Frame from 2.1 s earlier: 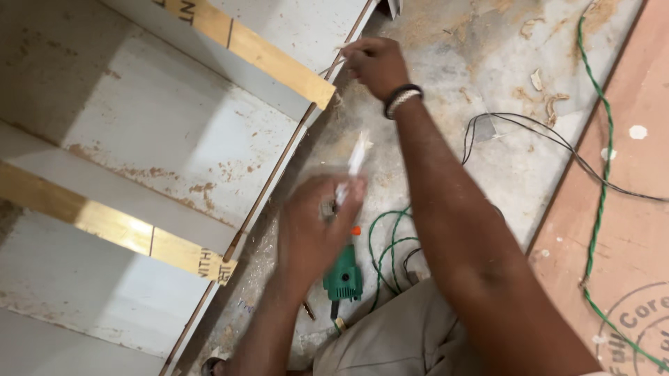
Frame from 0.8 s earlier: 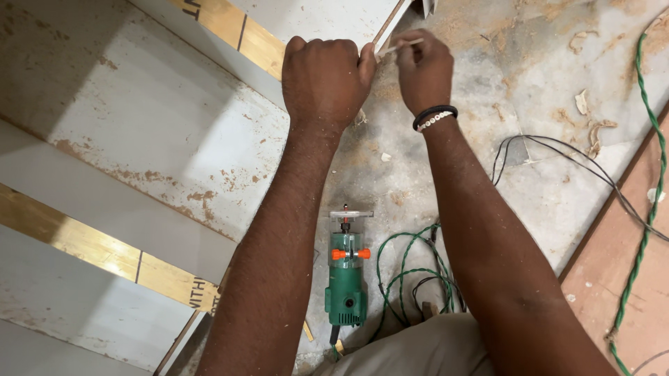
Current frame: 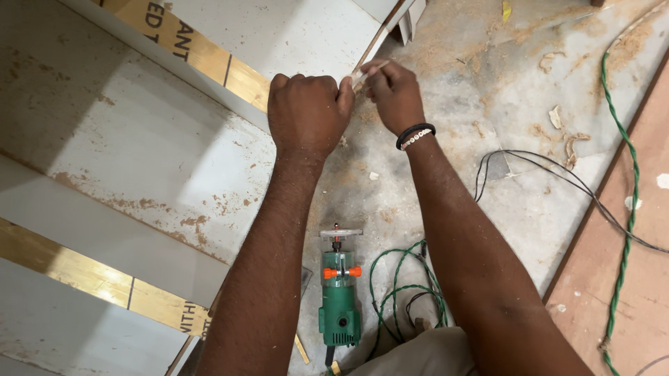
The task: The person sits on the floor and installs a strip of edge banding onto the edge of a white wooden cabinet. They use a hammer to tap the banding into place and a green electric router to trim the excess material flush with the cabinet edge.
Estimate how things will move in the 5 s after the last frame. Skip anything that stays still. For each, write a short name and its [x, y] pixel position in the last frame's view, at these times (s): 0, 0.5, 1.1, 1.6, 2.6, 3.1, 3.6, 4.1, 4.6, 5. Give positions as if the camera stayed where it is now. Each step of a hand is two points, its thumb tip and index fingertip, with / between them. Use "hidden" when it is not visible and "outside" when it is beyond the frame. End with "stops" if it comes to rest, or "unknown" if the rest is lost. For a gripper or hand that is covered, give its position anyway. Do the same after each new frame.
thin white plastic strip: [370, 71] [355, 84] [356, 82] [357, 84] [361, 89] [370, 81] [377, 68] [366, 77] [368, 64] [357, 77]
right hand: [372, 70]/[363, 76] [346, 96]/[351, 100] [355, 85]/[355, 83] [362, 85]/[358, 82] [372, 88]/[362, 79] [374, 76]/[363, 82] [389, 69]/[377, 67] [369, 74]/[358, 81] [378, 71]/[370, 64] [355, 84]/[350, 94]

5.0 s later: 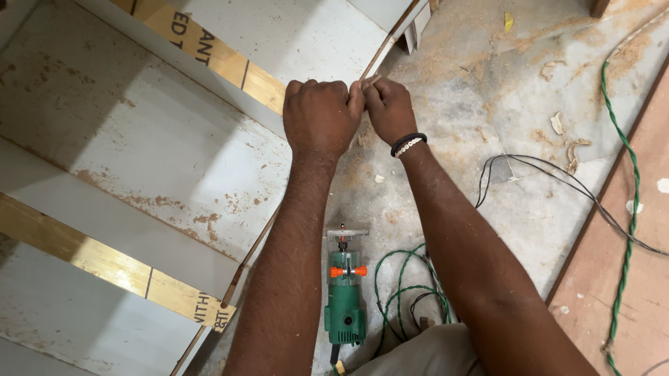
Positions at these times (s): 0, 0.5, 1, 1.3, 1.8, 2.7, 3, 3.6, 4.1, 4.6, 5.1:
thin white plastic strip: [370, 82] [372, 87] [371, 100] [374, 122] [354, 152] hidden hidden hidden [352, 96] [352, 89] [355, 86]
right hand: [368, 89]/[363, 98] [373, 89]/[365, 96] [388, 108]/[386, 105] [391, 133]/[387, 134] [356, 153]/[355, 160] [354, 100]/[351, 108] [353, 100]/[359, 111] [360, 101]/[358, 106] [360, 96]/[353, 94] [357, 96]/[352, 91] [360, 95]/[354, 87]

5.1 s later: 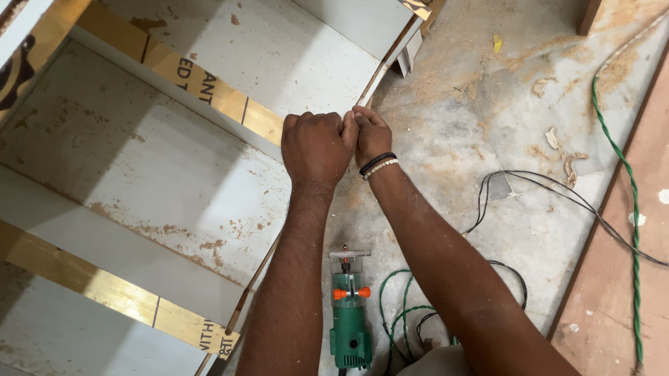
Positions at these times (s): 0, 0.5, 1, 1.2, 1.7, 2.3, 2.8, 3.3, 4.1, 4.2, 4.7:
thin white plastic strip: [357, 109] [360, 106] [363, 103] [359, 113] [366, 108] [362, 110] [371, 104] [365, 110] [379, 91] [384, 87] [370, 102]
right hand: [362, 117]/[355, 110] [361, 112]/[354, 105] [365, 112]/[363, 103] [359, 115]/[348, 114] [365, 112]/[354, 115] [369, 112]/[363, 112] [377, 110]/[372, 102] [367, 115]/[358, 118] [379, 96]/[374, 96] [384, 102]/[380, 103] [374, 104]/[370, 108]

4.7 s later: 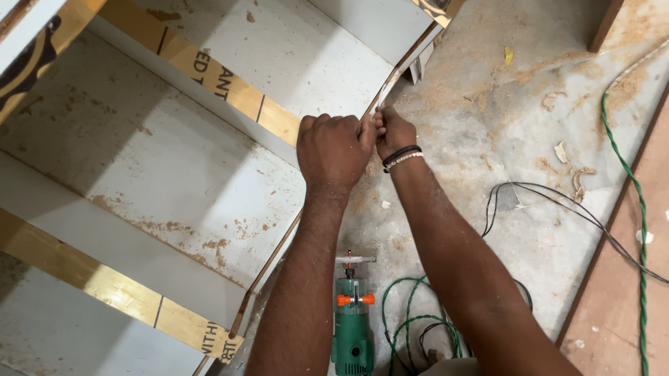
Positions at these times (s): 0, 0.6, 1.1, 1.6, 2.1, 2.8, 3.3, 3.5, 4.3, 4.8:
thin white plastic strip: [380, 104] [378, 101] [381, 94] [388, 87] [380, 98] [391, 89] [391, 85] [391, 81] [399, 77] [403, 74]
left hand: [367, 117]/[352, 140] [368, 115]/[352, 140] [367, 117]/[351, 141] [365, 117]/[351, 140] [366, 119]/[350, 141] [365, 119]/[351, 141] [366, 120]/[351, 142] [367, 119]/[352, 143] [379, 114]/[367, 135] [376, 110]/[364, 135]
right hand: [384, 107]/[380, 111] [379, 103]/[372, 105] [379, 98]/[375, 104] [387, 96]/[382, 97] [381, 103]/[375, 104] [390, 97]/[385, 98] [392, 89]/[387, 90] [388, 90]/[384, 90] [389, 93]/[384, 100] [387, 90]/[379, 97]

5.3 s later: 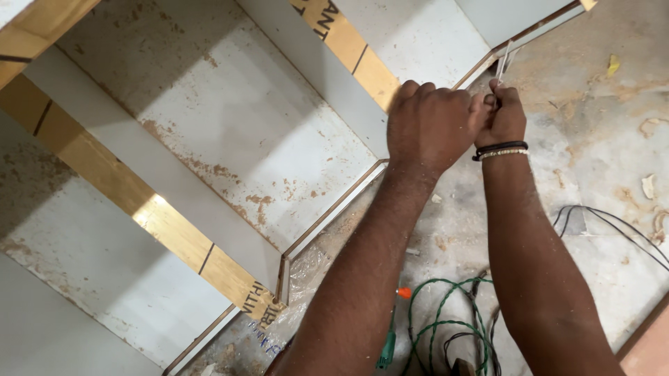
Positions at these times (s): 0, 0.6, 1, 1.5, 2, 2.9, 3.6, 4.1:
thin white plastic strip: [503, 65] [506, 65] [513, 73] [500, 68] [498, 71] [452, 115] [476, 100] [494, 89]
right hand: [500, 89]/[493, 86] [511, 82]/[511, 89] [519, 87]/[521, 80] [510, 73]/[509, 61] [498, 70]/[497, 69] [450, 120]/[447, 122] [438, 167]/[436, 172] [494, 104]/[484, 103]

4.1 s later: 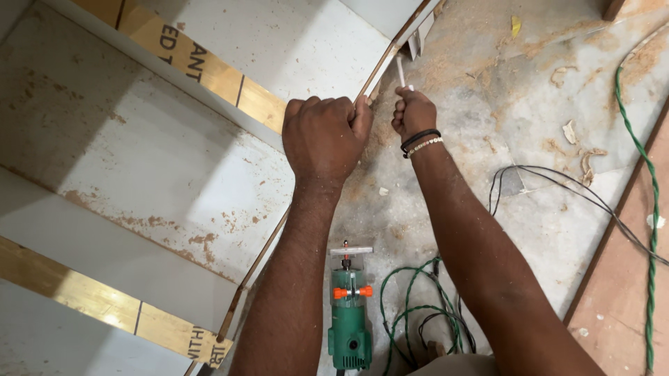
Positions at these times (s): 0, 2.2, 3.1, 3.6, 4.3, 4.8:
thin white plastic strip: [401, 74] [416, 85] hidden hidden [321, 275] [317, 339]
left hand: [362, 97]/[346, 129] [341, 79]/[343, 83] unknown
right hand: [405, 89]/[396, 90] [434, 111]/[424, 110] [321, 238]/[313, 233] unknown

